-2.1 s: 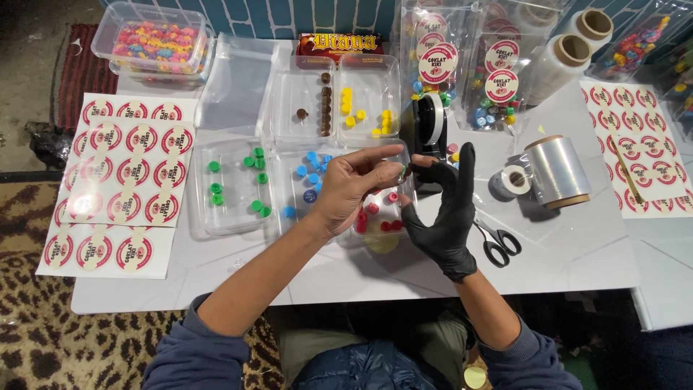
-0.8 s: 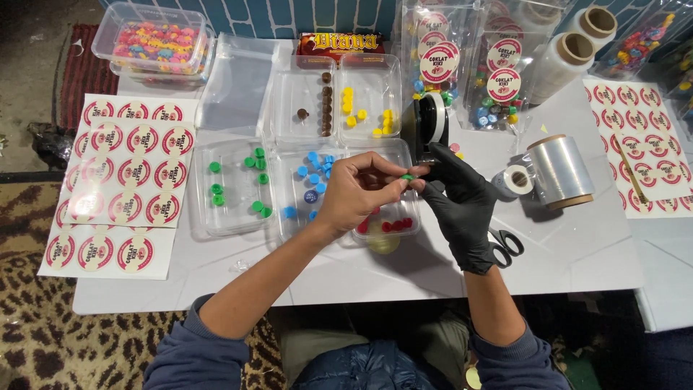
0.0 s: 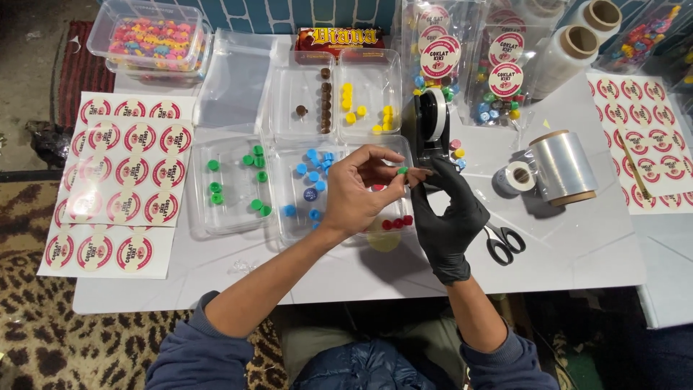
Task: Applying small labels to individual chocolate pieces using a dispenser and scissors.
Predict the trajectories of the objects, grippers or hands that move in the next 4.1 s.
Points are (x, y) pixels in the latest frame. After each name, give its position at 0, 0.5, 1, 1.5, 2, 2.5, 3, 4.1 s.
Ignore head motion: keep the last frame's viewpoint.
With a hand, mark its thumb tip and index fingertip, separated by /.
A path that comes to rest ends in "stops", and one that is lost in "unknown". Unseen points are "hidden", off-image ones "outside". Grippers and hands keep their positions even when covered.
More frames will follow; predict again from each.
small green chocolate piece: (402, 171) (407, 171) (413, 172) (424, 177) (422, 189) (422, 191) (422, 188) (430, 181)
left hand: (408, 179)/(401, 159) (414, 177)/(413, 154) (413, 178)/(414, 162) (423, 183)/(430, 158) (417, 193)/(437, 168) (415, 196)/(438, 168) (416, 193)/(438, 167) (430, 187)/(430, 170)
right hand: (410, 174)/(430, 159) (412, 205)/(408, 184) (473, 171)/(488, 157) (446, 160)/(456, 158) (441, 163)/(446, 164) (450, 165)/(457, 149) (442, 184)/(459, 181) (439, 184)/(441, 176)

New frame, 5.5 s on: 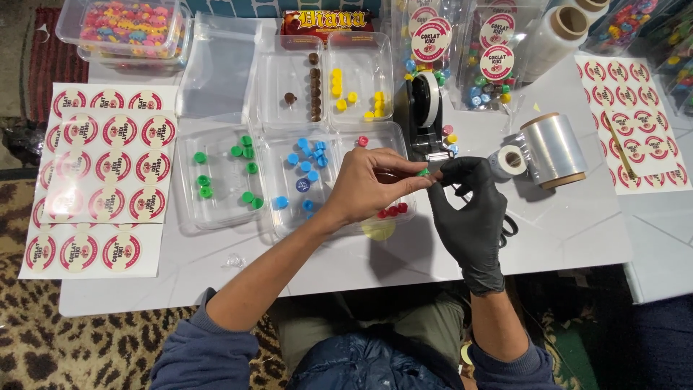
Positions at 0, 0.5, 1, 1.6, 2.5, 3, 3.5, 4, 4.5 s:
small green chocolate piece: (423, 172) (421, 179) hidden hidden (433, 225) stops
black-handled scissors: (506, 226) (506, 226) (506, 226) (506, 226) (506, 226) (502, 208) (508, 208) (506, 210) (518, 212)
left hand: (425, 182)/(425, 161) (424, 180)/(426, 165) (422, 204)/(421, 173) (430, 216)/(429, 196) (437, 204)/(446, 184) (462, 153)/(489, 157) (465, 161)/(480, 168) (452, 166)/(461, 167) (451, 165)/(458, 164)
right hand: (429, 177)/(447, 174) (420, 182)/(430, 160) (406, 208)/(416, 192) (400, 222)/(416, 205) (464, 228)/(480, 204) (501, 238)/(501, 207) (502, 240)/(503, 209) (506, 241)/(501, 213) (513, 243)/(515, 223)

